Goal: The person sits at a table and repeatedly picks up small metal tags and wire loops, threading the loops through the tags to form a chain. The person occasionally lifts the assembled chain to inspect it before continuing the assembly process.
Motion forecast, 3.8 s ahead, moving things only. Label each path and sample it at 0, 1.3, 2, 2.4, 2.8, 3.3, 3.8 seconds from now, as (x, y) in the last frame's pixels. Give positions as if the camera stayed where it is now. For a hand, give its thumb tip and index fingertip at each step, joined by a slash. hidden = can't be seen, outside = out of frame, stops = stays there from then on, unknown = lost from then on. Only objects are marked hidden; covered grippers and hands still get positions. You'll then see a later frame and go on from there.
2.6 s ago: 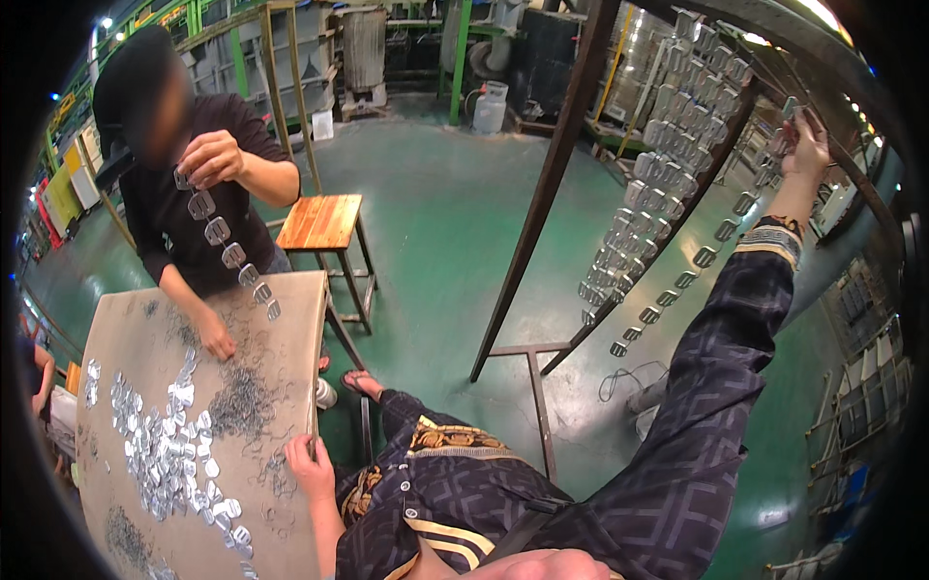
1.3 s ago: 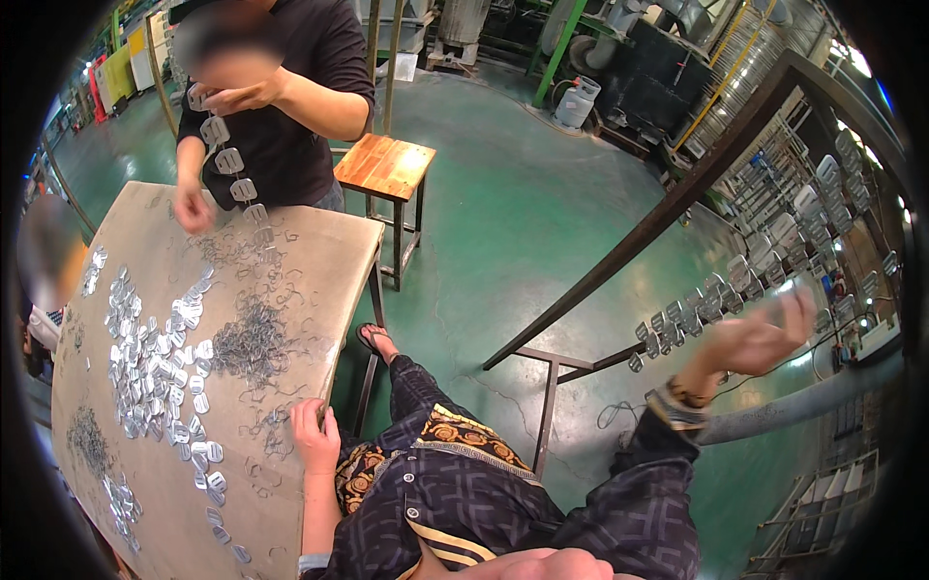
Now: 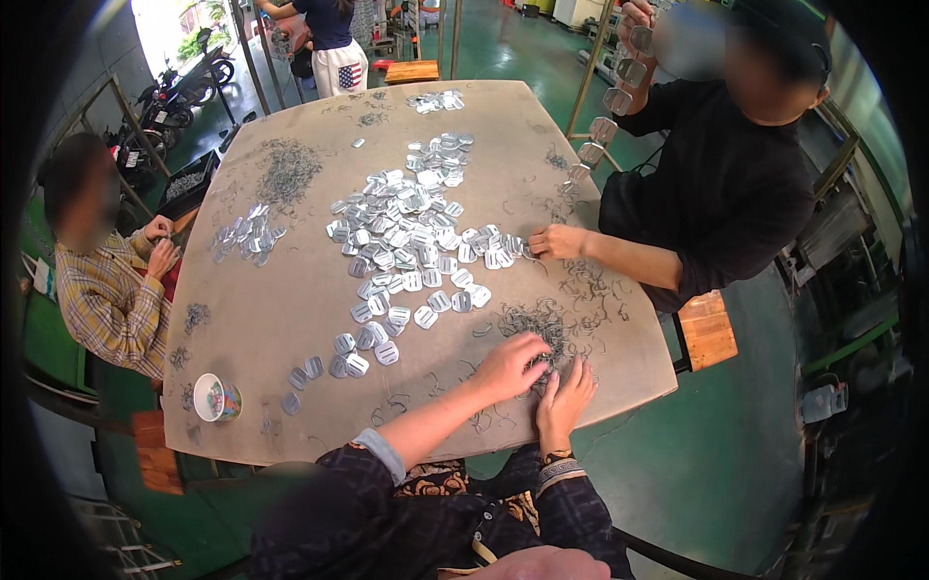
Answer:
short chain of metal tags: hidden hidden hidden hidden hidden (449, 304) (459, 348)
pile of wire loops: (537, 333) (533, 368) (523, 367) stops
left hand: (544, 364)/(546, 352) (482, 338)/(481, 337) (479, 338)/(481, 331) (470, 339)/(470, 341) (479, 356)/(480, 353) (422, 415)/(420, 410) (418, 390)/(413, 386)
right hand: (553, 374)/(579, 358) (559, 375)/(577, 358) (560, 376)/(579, 359) (560, 375)/(578, 358) (557, 373)/(574, 357) (459, 317)/(463, 298) (463, 355)/(465, 350)

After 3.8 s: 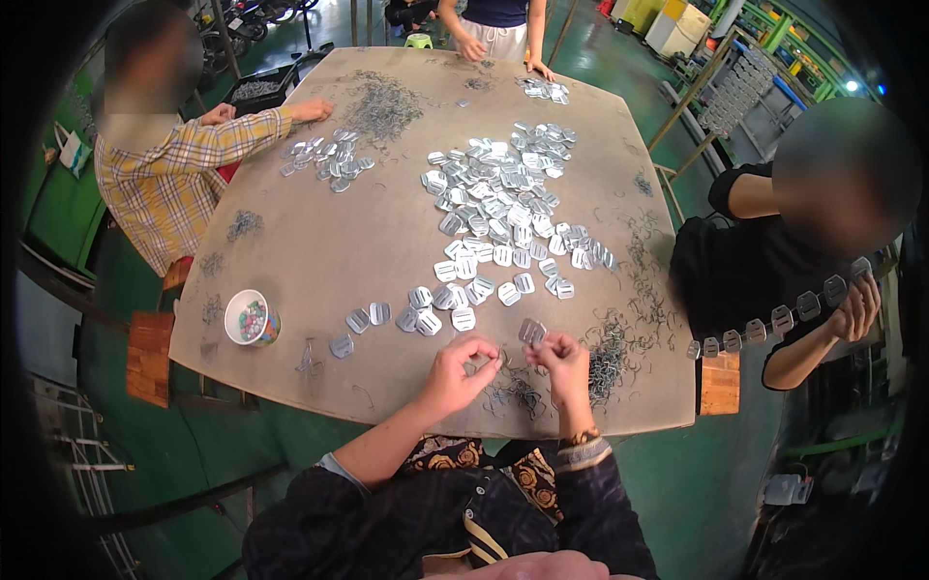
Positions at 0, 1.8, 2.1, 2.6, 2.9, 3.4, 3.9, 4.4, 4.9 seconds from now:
short chain of metal tags: (533, 333) (496, 377) (534, 348) (594, 360) (606, 375) (619, 411) (602, 431) (600, 422) (571, 384)
small cluster of metal tags: (434, 309) (434, 309) (434, 309) (419, 311) (468, 296) stops
slotted metal tag: (508, 293) (518, 309) (535, 343) hidden hidden hidden hidden hidden hidden
left hand: (496, 364)/(491, 359) (493, 376)/(494, 369) (522, 368)/(519, 359) (432, 329)/(402, 296) (525, 317)/(506, 279) (454, 326)/(427, 287) (430, 332)/(415, 301) (530, 354)/(535, 352) (557, 385)/(558, 379)
right hand: (536, 341)/(537, 336) (527, 316)/(527, 323) (538, 356)/(539, 355) (598, 373)/(599, 367) (615, 390)/(615, 388) (625, 424)/(624, 422) (607, 445)/(609, 444) (604, 434)/(606, 433) (575, 399)/(579, 395)

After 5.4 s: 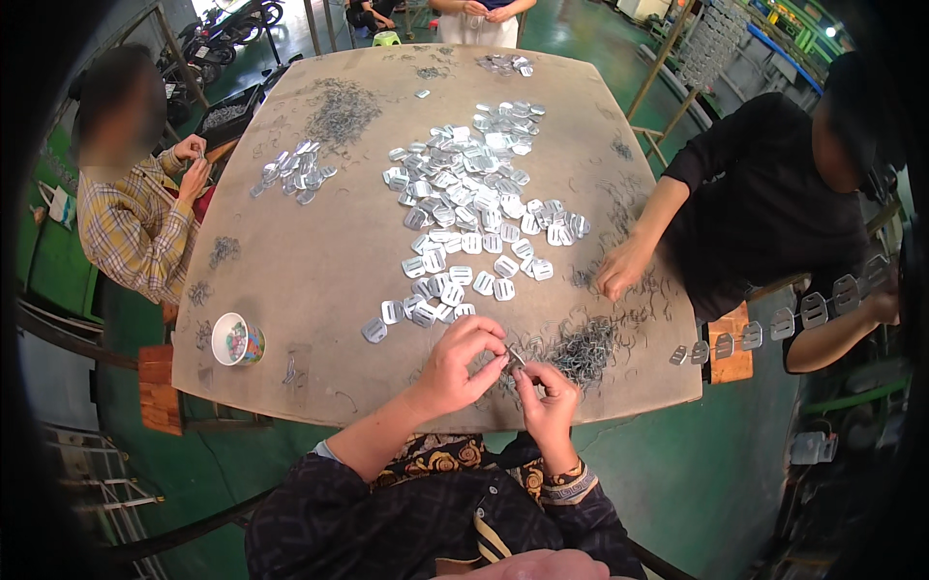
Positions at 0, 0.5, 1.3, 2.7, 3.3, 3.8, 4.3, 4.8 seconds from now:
short chain of metal tags: (514, 358) (495, 349) (478, 349) (628, 313) (561, 303) (533, 293) (495, 315) (568, 282)
slotted metal tag: hidden hidden hidden (542, 268) (542, 268) (542, 268) (548, 268) (568, 264)
left hand: (500, 360)/(498, 352) (482, 351)/(481, 347) (470, 346)/(466, 342) (555, 346)/(551, 343) (543, 310)/(544, 304) (519, 287)/(518, 282) (494, 293)/(492, 289) (559, 296)/(555, 291)
right hand: (518, 372)/(520, 366) (501, 363)/(503, 356) (514, 285)/(522, 275) (638, 313)/(639, 310) (567, 310)/(572, 304) (555, 295)/(555, 279) (542, 270)/(552, 267) (575, 273)/(578, 271)

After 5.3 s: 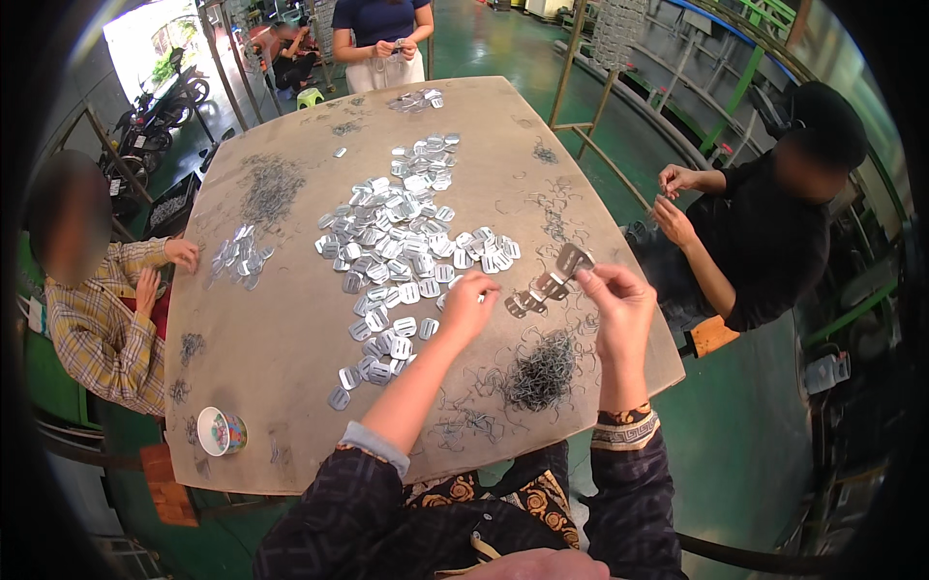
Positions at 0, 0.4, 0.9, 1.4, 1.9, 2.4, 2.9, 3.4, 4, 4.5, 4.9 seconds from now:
short chain of metal tags: (549, 284) (624, 289) (585, 277) (533, 297) (499, 299) (465, 290) (404, 327) (471, 427) (567, 477) (552, 482) (542, 482)
slotted metal tag: hidden hidden hidden hidden hidden hidden (477, 301) (528, 327) (570, 466) hidden hidden
left hand: (493, 293)/(496, 282) (492, 307)/(493, 305) (494, 337)/(493, 336) (470, 337)/(468, 336) (481, 284)/(475, 275) (457, 268)/(456, 261) (395, 305)/(392, 296) (453, 415)/(448, 405) (554, 493)/(551, 485) (541, 483)/(542, 476) (471, 345)/(470, 345)
right hand: (578, 273)/(583, 268) (634, 271)/(638, 271) (611, 266)/(616, 264) (553, 276)/(560, 270) (504, 284)/(510, 279) (482, 279)/(480, 272) (478, 309)/(486, 294) (534, 336)/(532, 340) (574, 479)/(578, 474) (570, 490)/(572, 486) (554, 491)/(553, 487)

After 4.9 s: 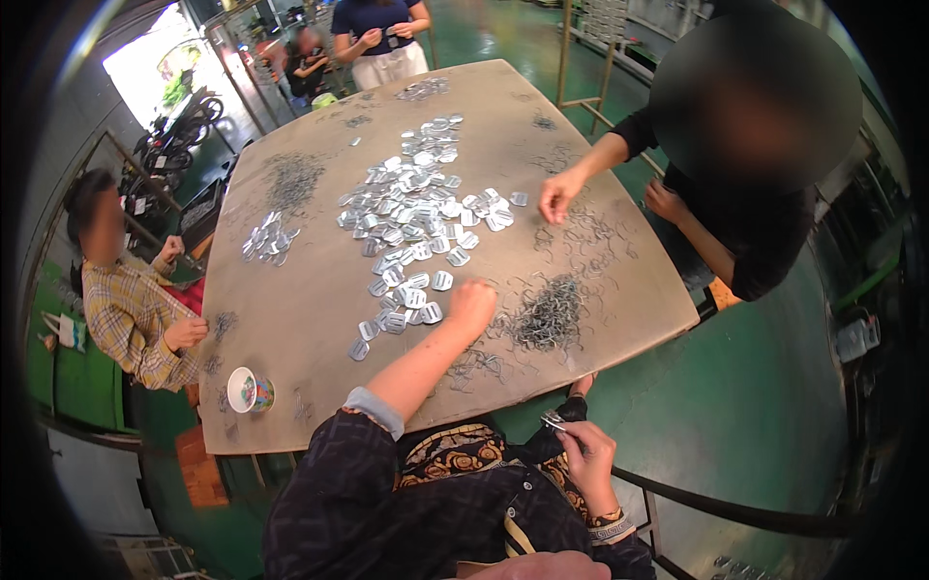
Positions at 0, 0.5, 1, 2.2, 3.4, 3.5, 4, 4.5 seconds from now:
short chain of metal tags: (552, 422) (529, 429) (530, 413) hidden (541, 412) stops
slotted metal tag: (441, 280) (441, 280) (441, 280) (439, 288) (531, 391) hidden hidden hidden
left hand: (481, 298)/(481, 298) (449, 280)/(449, 277) (510, 408)/(509, 402) (516, 444)/(517, 434) (522, 418)/(525, 412) (498, 357)/(500, 353) (489, 289)/(487, 290) (513, 345)/(511, 340)
right hand: (564, 432)/(563, 427) (543, 437)/(542, 432) (546, 424)/(546, 419) (454, 300)/(459, 278) (550, 416)/(550, 401) (552, 417)/(551, 403) (550, 417)/(548, 404) (549, 422)/(560, 392)

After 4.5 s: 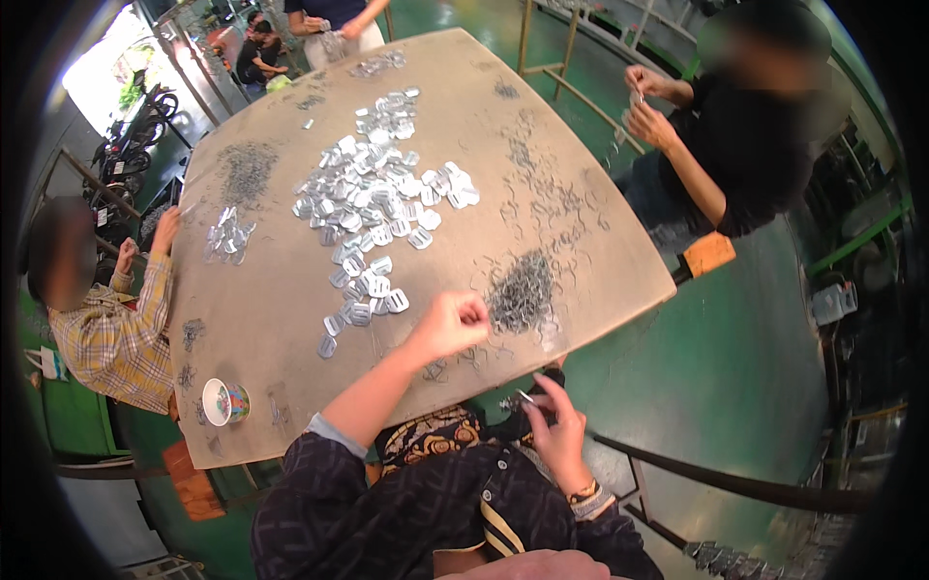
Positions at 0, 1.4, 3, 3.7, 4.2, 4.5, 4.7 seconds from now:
short chain of metal tags: (520, 399) (474, 425) (523, 402) (507, 402) stops
pile of wire loops: (521, 291) (521, 291) (521, 291) (507, 293) (511, 292) (502, 303) (489, 309)
left hand: (484, 330)/(481, 325) (485, 426)/(482, 419) (495, 347)/(492, 336) (474, 288)/(485, 256) (513, 283)/(517, 259) (483, 301)/(486, 276) (495, 244)/(496, 239)
right hand: (529, 407)/(537, 377) (399, 313)/(395, 296) (535, 410)/(536, 401) (522, 411)/(521, 401) stops

